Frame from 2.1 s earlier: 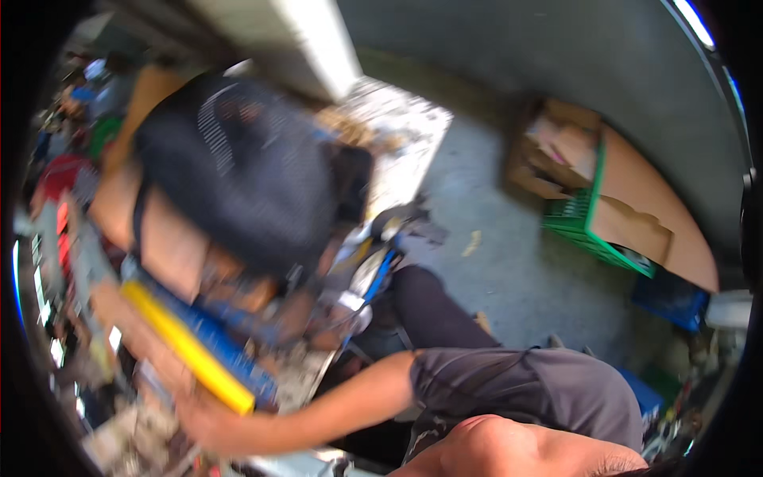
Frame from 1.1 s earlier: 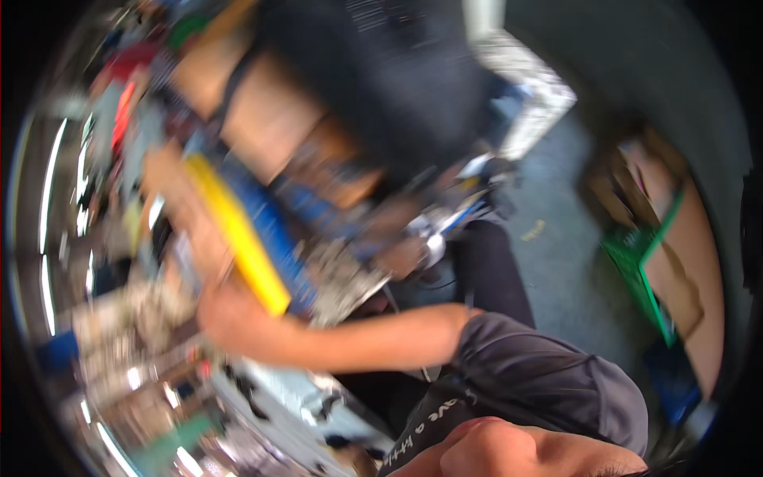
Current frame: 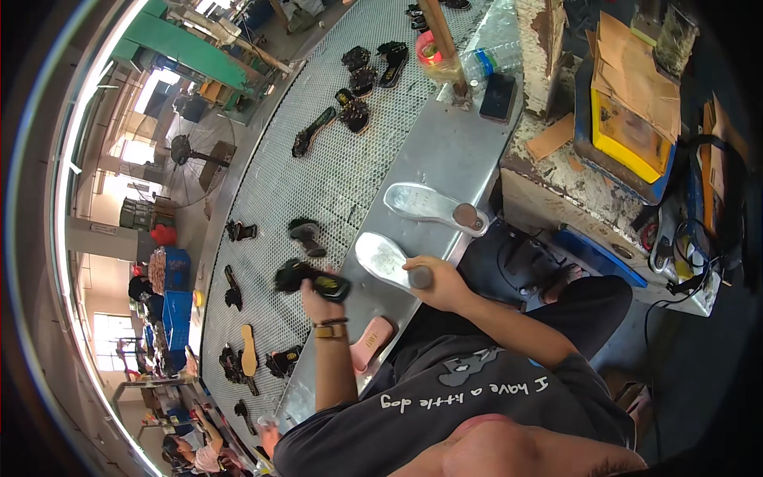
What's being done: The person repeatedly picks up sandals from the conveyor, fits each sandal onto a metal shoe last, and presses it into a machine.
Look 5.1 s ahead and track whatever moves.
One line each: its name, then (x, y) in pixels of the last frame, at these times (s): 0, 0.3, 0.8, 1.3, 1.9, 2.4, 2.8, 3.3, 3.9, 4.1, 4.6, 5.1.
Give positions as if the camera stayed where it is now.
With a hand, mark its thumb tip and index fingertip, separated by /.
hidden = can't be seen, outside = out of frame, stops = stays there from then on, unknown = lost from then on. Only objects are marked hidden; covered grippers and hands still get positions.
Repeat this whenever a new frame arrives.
metal shoe last: (432, 206) (432, 206) (408, 259) (473, 257) (644, 109) (650, 84) (659, 84) (652, 77) (557, 123) (366, 297) (428, 246) (640, 98)
black ruffled sandal: (310, 281) (309, 282) (338, 252) (451, 232) (642, 72) (612, 44) (607, 36) (608, 28) (535, 84) (243, 289) stops
black ruffled sandal: (314, 131) (314, 131) (314, 131) (314, 131) (314, 131) (314, 131) (303, 153) (278, 184) (389, 268) (312, 266) (407, 200) (620, 60)
left hand: (308, 277)/(318, 267) (308, 282)/(317, 267) (339, 255)/(350, 240) (490, 277)/(497, 248) (521, 358)/(547, 340) (365, 185)/(371, 176) (297, 157)/(275, 179) (265, 183)/(265, 191) (396, 265)/(432, 261) (330, 270)/(359, 254) (447, 267)/(443, 223) (468, 296)/(484, 289)
right hand: (414, 289)/(407, 271) (474, 254)/(470, 243) (455, 276)/(460, 268) (487, 316)/(507, 297) (625, 127)/(666, 140) (640, 106)/(682, 117) (673, 114)/(696, 121) (665, 111)/(683, 117) (574, 146)/(574, 146) (419, 327)/(415, 310) (462, 293)/(486, 252) (632, 114)/(671, 127)

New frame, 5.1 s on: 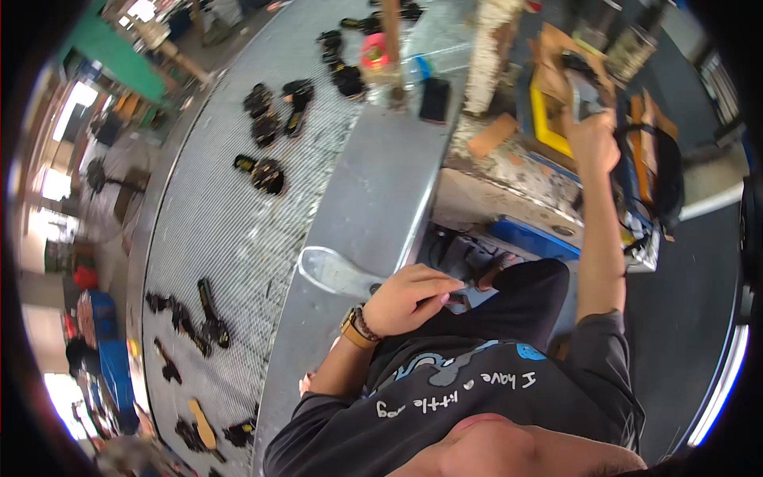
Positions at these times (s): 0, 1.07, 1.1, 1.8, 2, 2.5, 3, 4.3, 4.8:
metal shoe last: (339, 273) (339, 273) (339, 273) (339, 273) (339, 273) (346, 283) (403, 254) (586, 77) (584, 72)
metal shoe last: (584, 98) (585, 72) (585, 71) (338, 255) (355, 218) (356, 194) stops
black ruffled sandal: (578, 68) (574, 48) (574, 47) (209, 280) stops
black ruffled sandal: (261, 173) (279, 194) (273, 193) (280, 255) (275, 288) (287, 299) (389, 236) (586, 51) (583, 48)
black ruffled sandal: (346, 79) (346, 79) (346, 79) (346, 79) (346, 79) (346, 79) (346, 79) (324, 106) (297, 127)
left hand: (443, 296)/(459, 285) (281, 222)/(273, 212) (278, 221)/(272, 216) (294, 253)/(305, 238) (275, 286)/(276, 273) (291, 297)/(294, 289) (411, 266)/(413, 240) (335, 110)/(302, 109) (295, 122)/(276, 114)
right hand: (571, 111)/(606, 120) (590, 77)/(613, 84) (590, 77)/(613, 84) (390, 259)/(387, 244) (385, 239)/(385, 221) (379, 314)/(379, 299) (426, 299)/(440, 276) (578, 93)/(604, 101) (586, 93)/(601, 100)

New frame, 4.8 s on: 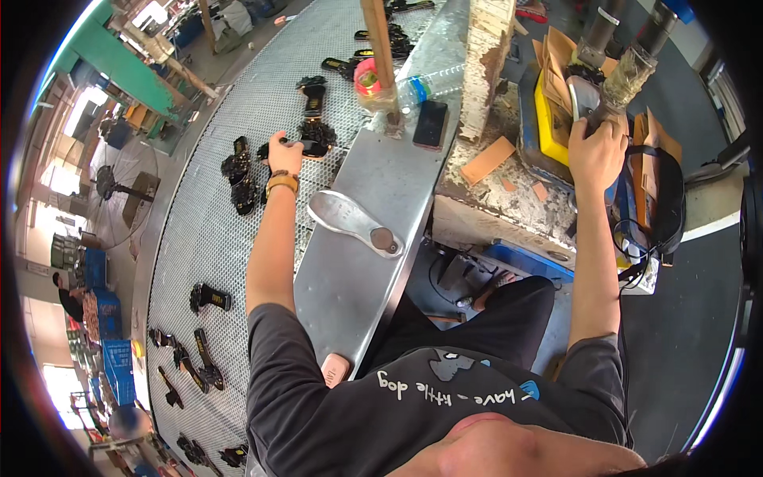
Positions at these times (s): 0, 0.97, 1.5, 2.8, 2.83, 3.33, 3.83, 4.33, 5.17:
metal shoe last: (584, 98) (590, 98) (377, 272) (587, 117) (594, 116) (596, 103) (592, 100) (573, 140) (392, 287)
black ruffled sandal: (582, 75) (585, 81) (349, 230) (225, 322) stops
black ruffled sandal: (298, 149) (351, 356) (360, 323) (578, 92) (586, 91) (583, 76) (580, 74) (566, 112) (232, 308)
black ruffled sandal: (236, 161) (236, 161) (236, 161) (236, 161) (236, 161) (236, 161) (243, 182) (387, 340) (358, 267)
left hand: (297, 144)/(279, 135) (313, 314)/(369, 313) (365, 320)/(379, 307) (301, 236)/(308, 229) (287, 227)/(293, 219) (245, 193)/(235, 205) (220, 174)/(211, 170) (366, 329)/(417, 324) (385, 294)/(393, 266)
right hand: (586, 120)/(603, 126) (589, 100)/(605, 102) (409, 288)/(414, 287) (575, 135)/(608, 134) (578, 138)/(608, 134) (602, 122)/(623, 132) (598, 120)/(613, 125) (584, 150)/(594, 144) (403, 337)/(419, 312)

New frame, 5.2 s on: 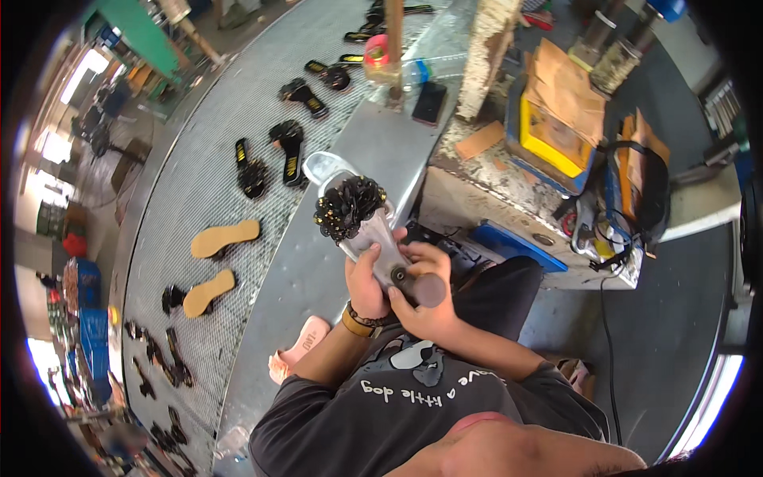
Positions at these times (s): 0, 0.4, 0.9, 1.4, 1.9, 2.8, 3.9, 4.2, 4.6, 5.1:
metal shoe last: (379, 247) (540, 142) (572, 103) (579, 91) (583, 90) (309, 253) (339, 254) stops
metal shoe last: (327, 169) (327, 169) (327, 169) (327, 169) (327, 169) (327, 169) (365, 260) (476, 218) (577, 113) (579, 99)
black ruffled sandal: (352, 209) (540, 94) (572, 73) (575, 63) (578, 68) (209, 211) stops
black ruffled sandal: (249, 168) (249, 168) (249, 168) (241, 172) (301, 277) (243, 293) (337, 226) (472, 168) (578, 82) (578, 67)
left hand: (374, 248)/(383, 224) (482, 328)/(511, 307) (265, 185)/(253, 177) (260, 192)/(226, 186) (271, 254)/(296, 227) (248, 297)/(248, 283) (358, 267)/(348, 237) (432, 338)/(439, 284) (426, 327)/(443, 311) (308, 228)/(315, 218)
right hand: (389, 295)/(408, 267) (526, 182)/(556, 174) (554, 117)/(587, 128) (571, 115)/(593, 122) (584, 100)/(604, 108) (354, 285)/(341, 271) (375, 297)/(389, 272) (477, 262)/(484, 246) (556, 124)/(584, 142) (565, 106)/(596, 113)

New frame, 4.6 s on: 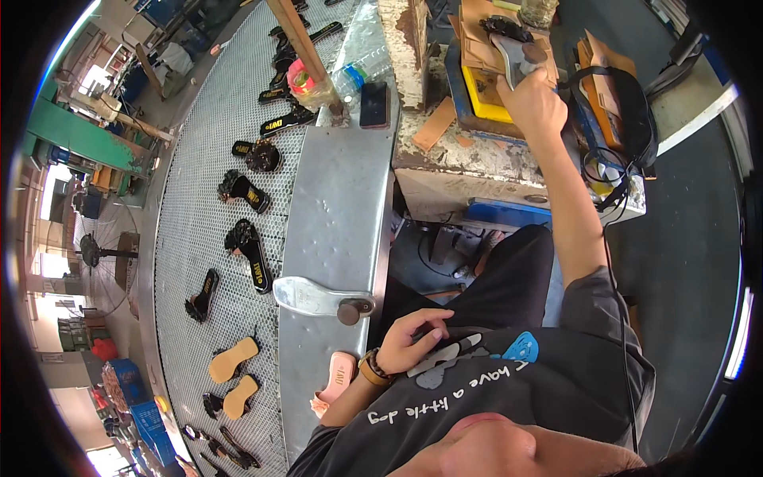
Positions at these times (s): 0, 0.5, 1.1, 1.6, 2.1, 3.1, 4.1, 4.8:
metal shoe last: (520, 60) (518, 44) (510, 33) (459, 102) (320, 311) (510, 53) (508, 33) (316, 302)
black ruffled sandal: (505, 29) (498, 12) (500, 9) (440, 62) (200, 363) stops
black ruffled sandal: (249, 253) (249, 253) (241, 256) (265, 294) (260, 305) (496, 23) (489, 7) (270, 368)
black ruffled sandal: (243, 191) (243, 191) (243, 191) (243, 191) (243, 191) (243, 191) (209, 243) (252, 302)
left hand: (438, 332)/(449, 312) (297, 277)/(300, 265) (264, 283)/(243, 284) (302, 302)/(289, 279) (299, 319)/(325, 293) (443, 329)/(456, 310) (219, 255)/(223, 253) (268, 308)/(277, 286)
right hand: (502, 80)/(538, 86) (504, 57)/(540, 52) (513, 34)/(538, 28) (465, 135)/(468, 132) (370, 342)/(361, 330) (493, 74)/(535, 73) (506, 36)/(527, 32) (364, 315)/(355, 307)

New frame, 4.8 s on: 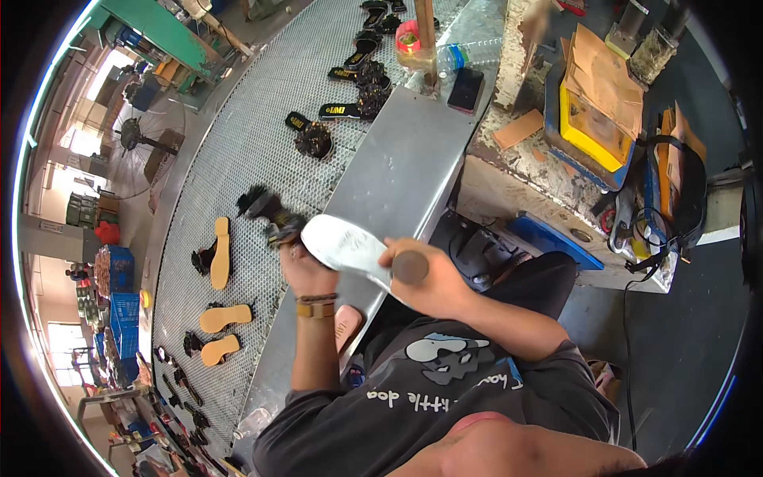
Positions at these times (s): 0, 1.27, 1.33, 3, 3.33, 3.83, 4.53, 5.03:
metal shoe last: (355, 250) (355, 250) (355, 250) (355, 250) (355, 250) (355, 250) (353, 277) (466, 224)
metal shoe last: (352, 250) (605, 88) (609, 88) (619, 76) (611, 95) (383, 209) (384, 179) (384, 179)
black ruffled sandal: (284, 229) (604, 59) (605, 56) (605, 51) (601, 67) (243, 257) stops
black ruffled sandal: (309, 135) (309, 135) (309, 135) (247, 289) (259, 255) (270, 275) (303, 239) (464, 172)
left hand: (296, 241)/(314, 223) (476, 297)/(491, 286) (467, 287)/(482, 276) (262, 301)/(264, 289) (261, 261)/(276, 248) (249, 277)/(261, 259) (317, 252)/(328, 239) (472, 257)/(474, 214)
right hand: (396, 279)/(391, 267) (589, 102)/(624, 121) (590, 99)/(625, 118) (615, 82)/(642, 94) (608, 97)/(618, 96) (411, 232)/(408, 216) (375, 302)/(384, 292) (467, 277)/(497, 242)

